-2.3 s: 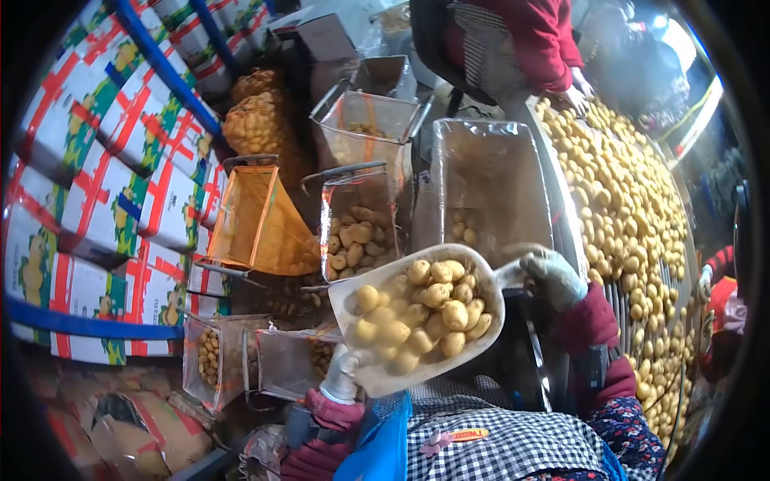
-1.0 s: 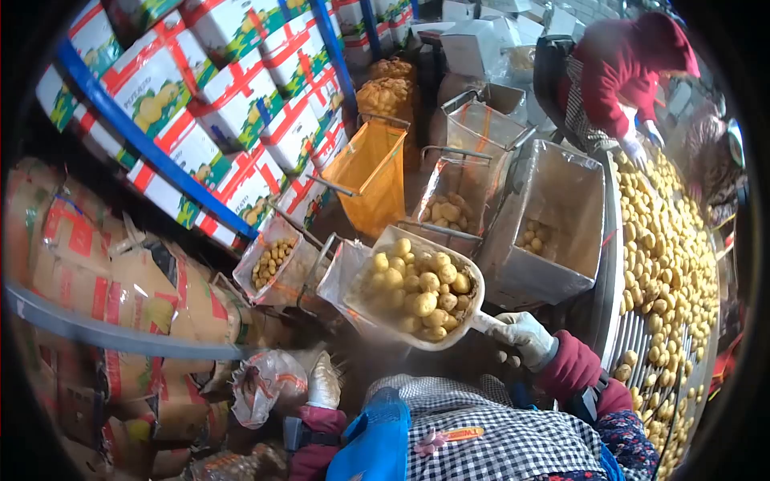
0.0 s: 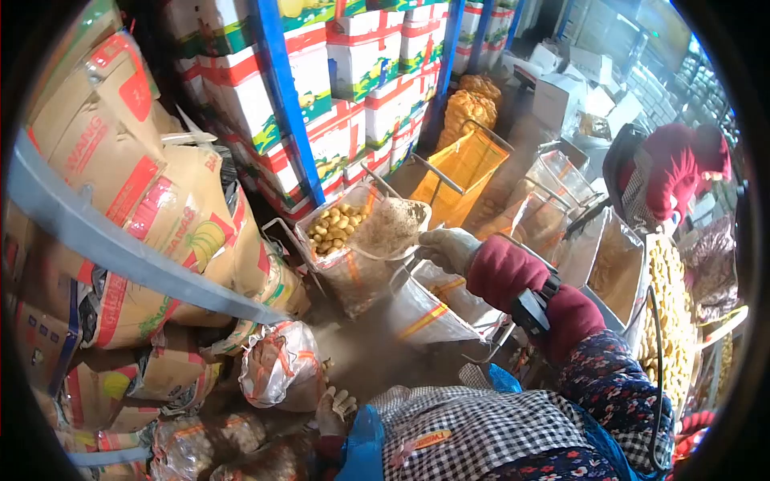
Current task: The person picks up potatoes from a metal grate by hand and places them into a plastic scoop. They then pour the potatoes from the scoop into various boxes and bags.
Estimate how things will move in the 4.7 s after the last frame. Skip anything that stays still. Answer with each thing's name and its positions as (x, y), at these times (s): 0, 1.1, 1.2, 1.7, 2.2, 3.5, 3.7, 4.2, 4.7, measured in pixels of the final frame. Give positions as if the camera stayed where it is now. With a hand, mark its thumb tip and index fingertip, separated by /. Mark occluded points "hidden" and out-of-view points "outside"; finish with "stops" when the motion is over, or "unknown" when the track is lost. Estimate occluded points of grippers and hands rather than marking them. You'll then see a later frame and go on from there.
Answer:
white plastic scoop: (391, 228) (645, 463) (639, 479) outside outside (631, 460) (635, 447) (633, 446) (636, 433)
small round potato: hidden hidden hidden hidden hidden (627, 451) (624, 449) (627, 446) (633, 429)
left hand: (325, 394)/(333, 387) (607, 370)/(619, 360) (610, 408)/(631, 404) (599, 432)/(605, 436) (645, 387)/(653, 396) (604, 417)/(607, 422) (606, 397)/(611, 401) (633, 375)/(644, 381) (661, 321)/(656, 325)
right hand: (421, 234)/(420, 246) (613, 466)/(612, 455) (610, 474)/(608, 465) outside/(599, 475) (608, 474)/(601, 469) (621, 450)/(610, 445) (621, 439)/(613, 434) (618, 438)/(612, 433) (619, 431)/(610, 426)

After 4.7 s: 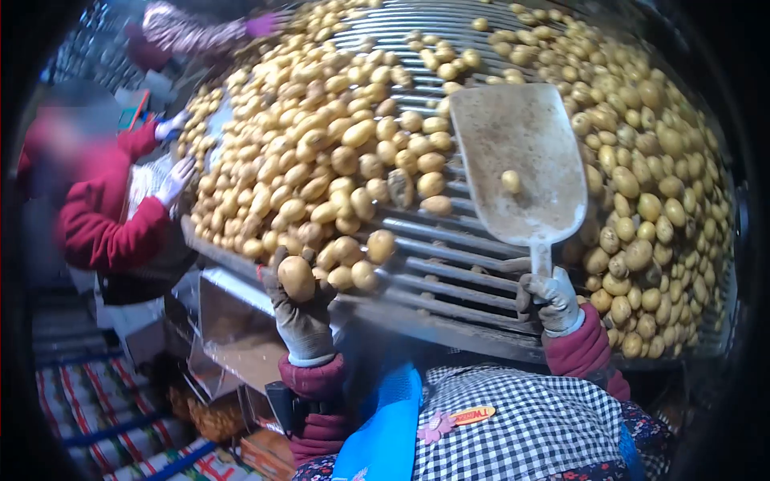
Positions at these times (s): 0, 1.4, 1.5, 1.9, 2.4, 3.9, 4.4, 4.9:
white plastic scoop: (520, 162) (485, 185) (481, 187) (501, 178) (541, 163) (537, 163) (520, 157) (518, 158)
small round potato: (510, 182) (477, 219) (475, 220) (492, 213) (528, 198) (526, 195) (508, 197) (506, 198)
large oval potato: (296, 278) (260, 421) (268, 431) hidden hidden hidden hidden hidden
left hand: (265, 276)/(280, 250) (254, 430)/(254, 419) (261, 437)/(260, 430) (260, 368)/(229, 364) (396, 237)/(404, 215) (225, 133)/(219, 121) (282, 160)/(262, 155) (209, 212)/(192, 192)
right hand: (527, 278)/(510, 270) (507, 288)/(495, 271) (505, 289)/(493, 271) (521, 300)/(501, 288) (545, 292)/(521, 279) (531, 287)/(522, 286) (514, 275)/(508, 265) (518, 280)/(509, 267)

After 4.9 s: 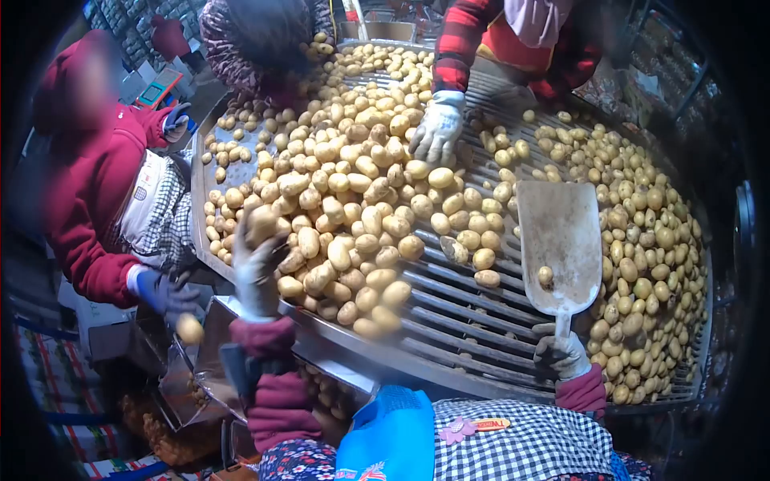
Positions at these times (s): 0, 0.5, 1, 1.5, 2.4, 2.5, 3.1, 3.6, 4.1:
white plastic scoop: (559, 247) (552, 245) (518, 262) (584, 253) (622, 270) (624, 273) (609, 268) (579, 264) (588, 266)
small round potato: (545, 277) (537, 279) (513, 294) (569, 301) (607, 294) (609, 297) (599, 295) (569, 295) hidden
oval yellow potato: (261, 224) (246, 412) (267, 468) hidden hidden hidden hidden hidden hidden
left hand: (278, 238)/(253, 208) (241, 422)/(239, 407) (276, 472)/(255, 468) (452, 339)/(462, 305) (423, 172)/(425, 154) (483, 206)/(499, 197) (492, 227)/(493, 217) (463, 210)/(456, 205) (581, 233)/(598, 204)
right hand: (550, 341)/(538, 332) (550, 344)/(536, 332) (539, 351)/(524, 340) (575, 368)/(558, 355) (600, 357)/(585, 343) (598, 361)/(585, 345) (591, 356)/(576, 342) (566, 353)/(554, 345) (574, 362)/(563, 350)

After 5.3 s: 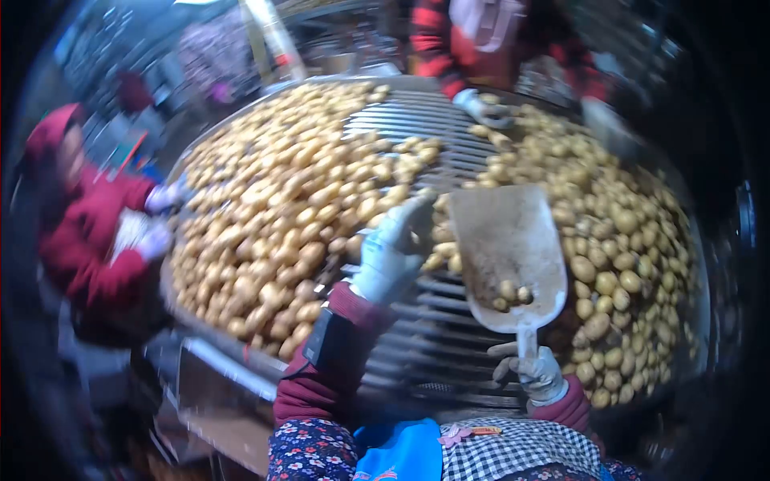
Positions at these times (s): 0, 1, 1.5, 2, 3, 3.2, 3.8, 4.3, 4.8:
white plastic scoop: (509, 256) (425, 335) (625, 333) (636, 314) (588, 266) (586, 263) (587, 269) (473, 302) (457, 310)
left hand: (429, 243)/(429, 198) outside (446, 365)/(462, 336) (523, 318)/(539, 297) (469, 293)/(475, 282) (499, 294)/(512, 283) (466, 328)/(469, 312) outside outside
right hand: (513, 364)/(496, 353) (469, 396)/(449, 381) (578, 413)/(565, 395) (587, 402)/(580, 381) (564, 373)/(562, 340) (564, 370)/(563, 338) (566, 369)/(551, 352) (505, 359)/(489, 341) (489, 358)/(478, 341)

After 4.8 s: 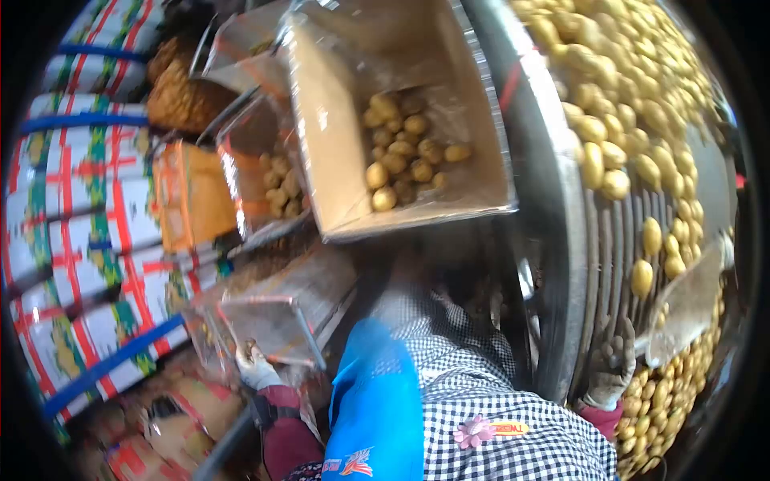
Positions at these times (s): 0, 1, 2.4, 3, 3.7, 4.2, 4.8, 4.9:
white plastic scoop: (688, 301) (634, 420) (580, 347) (586, 270) (587, 280) stops
left hand: (256, 349)/(244, 342) (644, 368)/(655, 368) (683, 211)/(691, 212) (671, 289)/(673, 279) (648, 288)/(655, 296) (629, 290)/(643, 296) (631, 305)/(644, 309) (633, 306)/(647, 309)
right hand: (628, 339)/(626, 317) (610, 445)/(619, 423) (548, 420)/(530, 409) (580, 392)/(566, 393) (659, 347)/(660, 349) (672, 339)/(684, 335) (670, 298)/(673, 298) (670, 299)/(669, 297)

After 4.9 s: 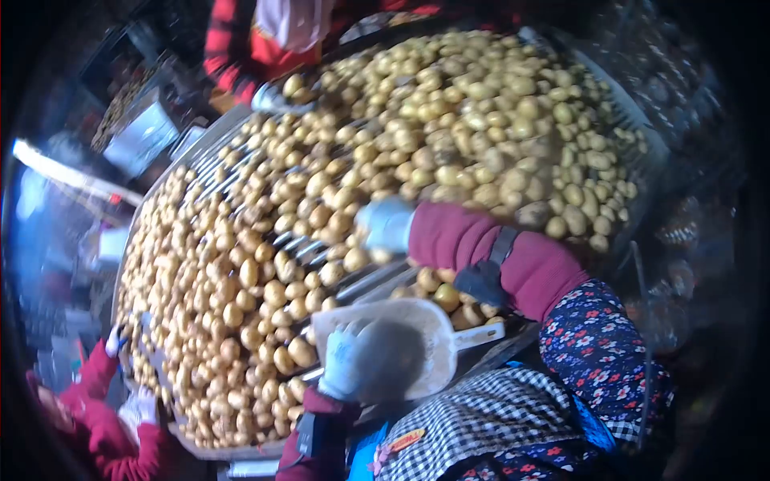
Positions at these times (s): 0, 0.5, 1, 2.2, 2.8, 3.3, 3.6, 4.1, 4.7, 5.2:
blemished potato: hidden (377, 305) (359, 328) hidden hidden hidden hidden hidden hidden hidden
left hand: (382, 350)/(379, 325) (383, 319)/(380, 281) (345, 327)/(356, 295) (348, 336)/(362, 318) (343, 325)/(363, 301) (371, 281)/(395, 254) (407, 292)/(410, 261) (337, 283)/(344, 267) (384, 270)/(385, 249) (373, 265)/(373, 252)
right hand: (364, 243)/(364, 230) (423, 238)/(414, 184) (346, 241)/(328, 202) (420, 239)/(423, 238) (423, 232)/(425, 228) (390, 289)/(396, 262) (421, 302)/(408, 255) (517, 176)/(520, 146) (502, 172)/(502, 135) (481, 192)/(471, 154)

